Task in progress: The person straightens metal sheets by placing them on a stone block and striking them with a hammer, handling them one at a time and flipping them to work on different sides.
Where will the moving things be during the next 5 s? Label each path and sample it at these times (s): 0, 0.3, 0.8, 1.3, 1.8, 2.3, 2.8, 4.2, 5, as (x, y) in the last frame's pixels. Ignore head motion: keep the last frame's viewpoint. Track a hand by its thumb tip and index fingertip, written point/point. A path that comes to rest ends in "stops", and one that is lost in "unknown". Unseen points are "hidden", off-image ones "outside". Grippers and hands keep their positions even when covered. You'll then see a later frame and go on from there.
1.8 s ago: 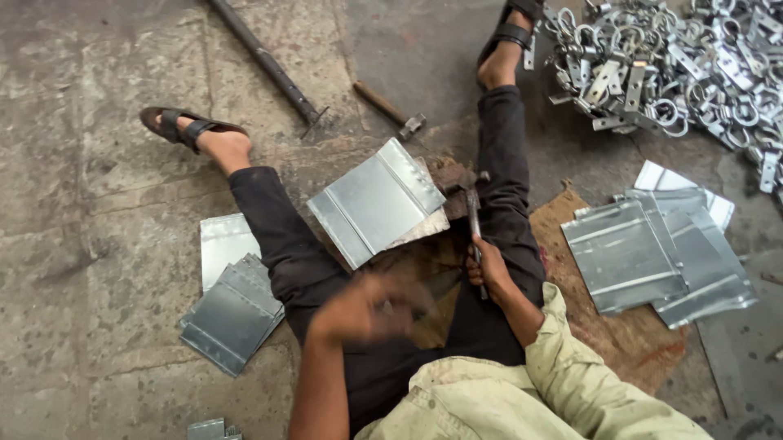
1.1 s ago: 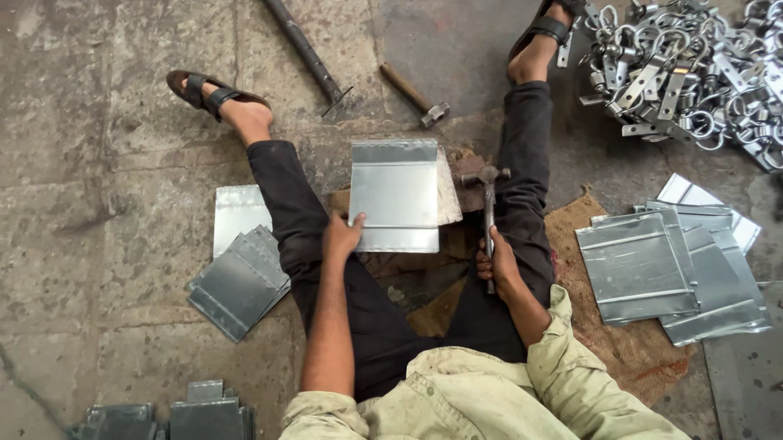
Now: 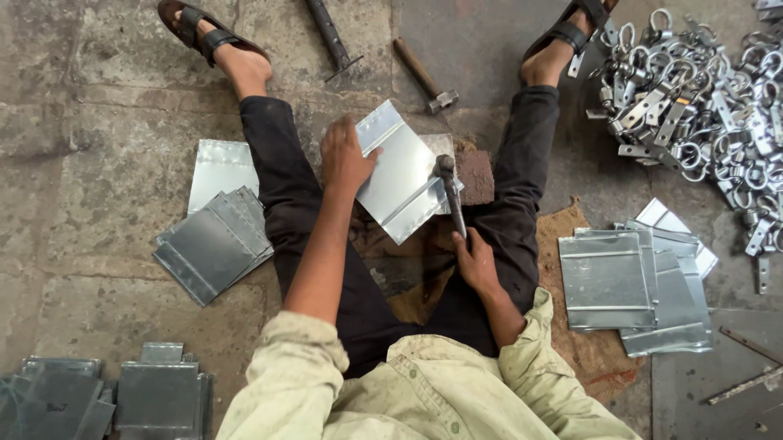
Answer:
shiny ribbed metal sheet: (394, 171) (391, 179) (379, 177) (374, 181) (372, 180) (371, 177) (371, 181) (369, 172) (365, 171)
ball-peen hammer: (455, 205) (459, 201) (455, 211) (475, 163) (452, 184) (464, 201) (463, 215) (456, 212) (451, 211)
left hand: (379, 147)/(347, 113) (359, 168)/(330, 169) (341, 199)/(320, 180) (341, 204)/(325, 184) (338, 202)/(321, 182) (338, 199)/(322, 179) (339, 202)/(322, 184) (346, 187)/(320, 176) (342, 186)/(323, 176)
right hand: (454, 233)/(459, 235) (461, 232)/(464, 224) (462, 241)/(465, 227) (468, 197)/(483, 170) (459, 206)/(462, 181) (464, 229)/(475, 206) (471, 242)/(476, 218) (455, 239)/(466, 217) (449, 243)/(462, 215)

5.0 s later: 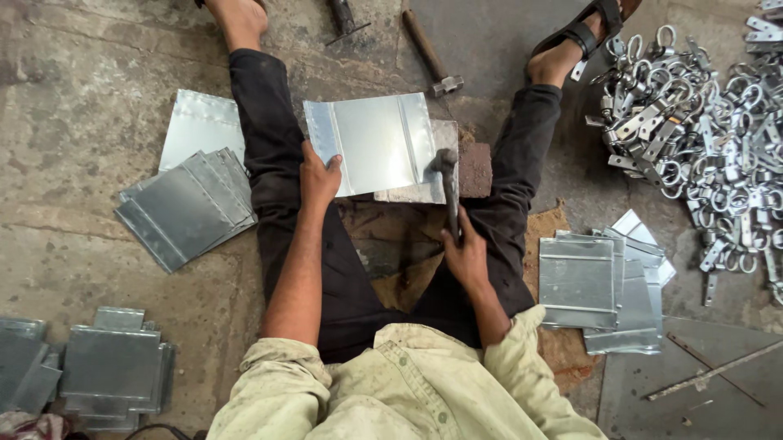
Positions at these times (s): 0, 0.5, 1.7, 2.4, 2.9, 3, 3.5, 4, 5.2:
shiny ribbed metal sheet: (371, 144) (373, 142) (379, 140) (380, 138) (384, 143) (383, 141) (380, 141) (382, 151) (385, 165)
ball-peen hammer: (450, 198) (453, 196) (708, 263) (709, 257) (457, 191) (528, 161) (440, 200) (677, 339) (690, 264)
left hand: (338, 156)/(318, 142) (342, 155)/(316, 138) (344, 153)/(317, 137) (346, 152)/(319, 135) (346, 152)/(318, 133) (347, 153)/(321, 135) (346, 154)/(318, 134) (347, 163)/(324, 148) (350, 174)/(328, 159)
right hand: (444, 229)/(460, 203) (454, 233)/(455, 222) (629, 279)/(590, 258) (649, 275)/(591, 258) (476, 241)/(467, 257) (534, 245)/(513, 254) (449, 241)/(447, 248) (561, 284)/(545, 255) (588, 293)/(550, 264)

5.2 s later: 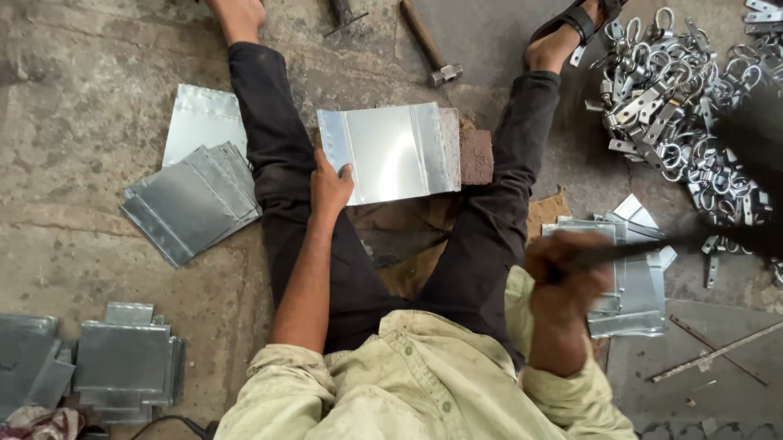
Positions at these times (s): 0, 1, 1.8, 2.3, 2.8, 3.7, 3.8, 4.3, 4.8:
shiny ribbed metal sheet: (383, 153) (383, 152) (378, 156) (382, 159) (385, 166) stops
ball-peen hammer: (685, 242) (454, 181) (432, 181) (661, 230) (611, 148) (646, 214) (481, 160) (671, 200) (498, 111)
left hand: (348, 163)/(325, 148) (346, 168)/(326, 156) (345, 171)/(323, 158) (347, 174)/(325, 163) (349, 181)/(326, 169) (352, 186)/(329, 176) (352, 184)/(328, 176) (354, 187)/(331, 178) (356, 184)/(330, 172)
right hand: (585, 274)/(549, 246) (466, 225)/(462, 225) (443, 217)/(446, 230) (566, 242)/(541, 206) (582, 209)/(547, 204) (554, 226)/(530, 206) (478, 209)/(469, 205) (611, 222)/(571, 195) (504, 185)/(482, 195)

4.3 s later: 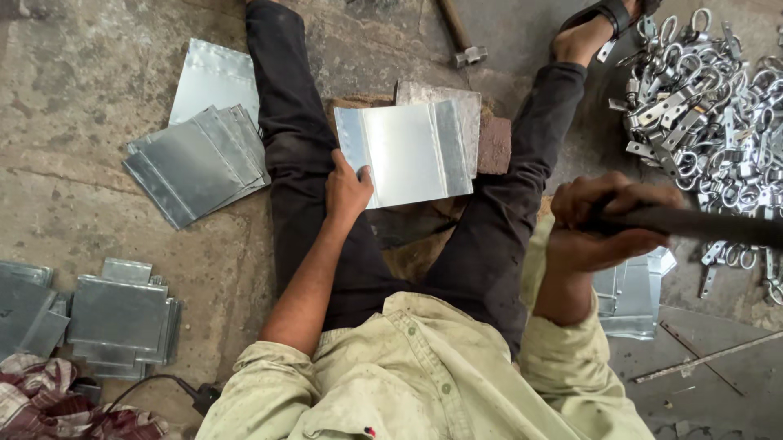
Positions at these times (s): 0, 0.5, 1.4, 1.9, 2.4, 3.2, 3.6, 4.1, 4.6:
shiny ribbed metal sheet: (404, 154) (404, 153) (407, 151) (407, 153) (398, 150) (400, 133) (396, 104) (411, 134) (419, 134)
ball-peen hammer: (710, 225) (533, 107) (708, 182) (571, 84) (463, 141) (520, 140) (528, 161) (506, 179) (506, 176)
left hand: (367, 168)/(344, 156) (369, 165)/(344, 149) (372, 166)/(341, 143) (372, 167)/(341, 143) (371, 161)/(341, 138) (367, 149)/(331, 127) (351, 145)/(360, 137) (346, 156)/(325, 120) (375, 155)/(339, 135)
right hand: (641, 239)/(602, 206) (527, 186)/(502, 192) (652, 206)/(607, 176) (553, 170)/(525, 182) (475, 182)/(466, 191) (512, 201)/(497, 213) (520, 212)/(501, 221) (512, 219)/(490, 228) (496, 220)/(487, 227)

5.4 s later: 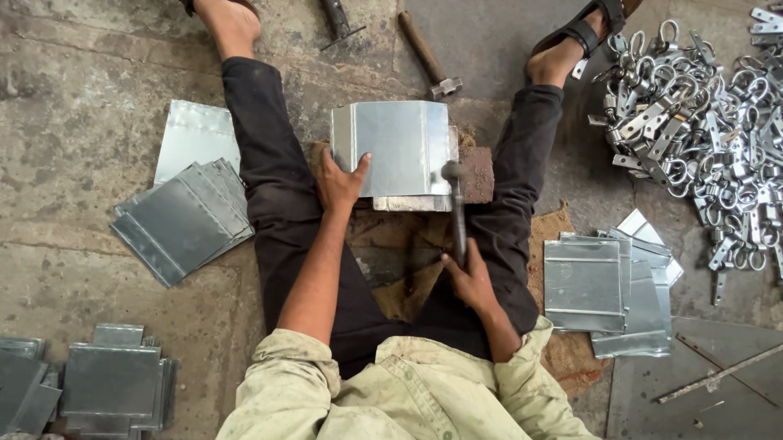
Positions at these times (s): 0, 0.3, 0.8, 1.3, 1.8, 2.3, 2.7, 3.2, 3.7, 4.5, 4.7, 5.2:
shiny ribbed metal sheet: (391, 149) (385, 149) (387, 148) (384, 147) (389, 141) (389, 147) (388, 142) (393, 149) (393, 153) (392, 170) stops
ball-peen hammer: (458, 214) (458, 214) (536, 205) (474, 209) (688, 345) (661, 222) (445, 199) (589, 254) (688, 238) (549, 225) (473, 183) (475, 184)
left hand: (367, 156)/(325, 146) (358, 151)/(314, 148) (369, 144)/(319, 144) (366, 140)/(316, 145) (358, 135)/(323, 143) (356, 138)/(325, 147) (349, 135)/(323, 144) (359, 141)/(329, 149) (363, 146)/(332, 158) (363, 161)/(332, 169) (362, 159)/(327, 165) (364, 161)/(335, 172)
right hand: (445, 253)/(453, 246) (445, 251)/(448, 249) (480, 261)/(497, 252) (452, 253)/(460, 251) (593, 316)/(546, 272) (569, 281)/(536, 265) (460, 238)/(452, 251) (541, 261)/(517, 247) (596, 272)/(553, 240) (514, 248)/(496, 229) (482, 224)/(473, 240) (483, 216)/(469, 221)

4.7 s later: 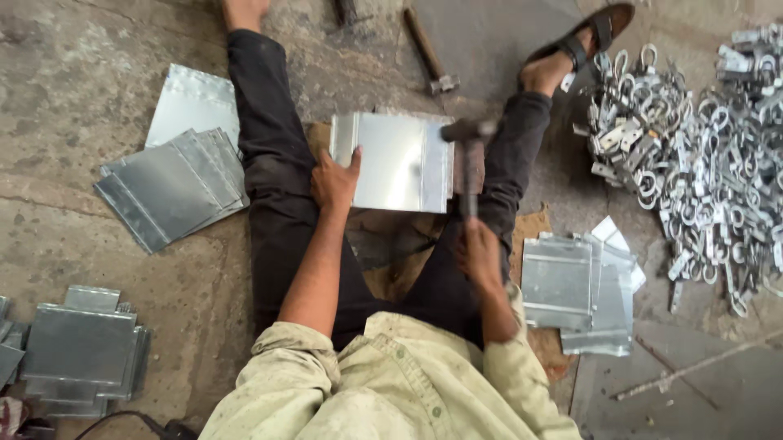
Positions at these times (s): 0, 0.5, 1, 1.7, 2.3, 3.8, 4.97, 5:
shiny ribbed metal sheet: (389, 163) (392, 163) (389, 164) (390, 166) (391, 158) (384, 132) (344, 134) (346, 139)
ball-peen hammer: (470, 181) (473, 181) (670, 219) (500, 152) (475, 154) (447, 195) (487, 200) (487, 201)
left hand: (362, 147)/(326, 151) (364, 150)/(334, 158) (363, 152)/(329, 157) (362, 154)/(328, 161) (362, 149)/(326, 157) (354, 118)/(318, 123) (346, 172)/(312, 162) (354, 180)/(323, 169)
right hand: (476, 220)/(465, 236) (479, 212)/(464, 216) (581, 218)/(549, 192) (484, 185)/(472, 190) (470, 197)/(464, 213) (458, 227)/(455, 243) (482, 218)/(472, 234) (483, 218)/(473, 235)

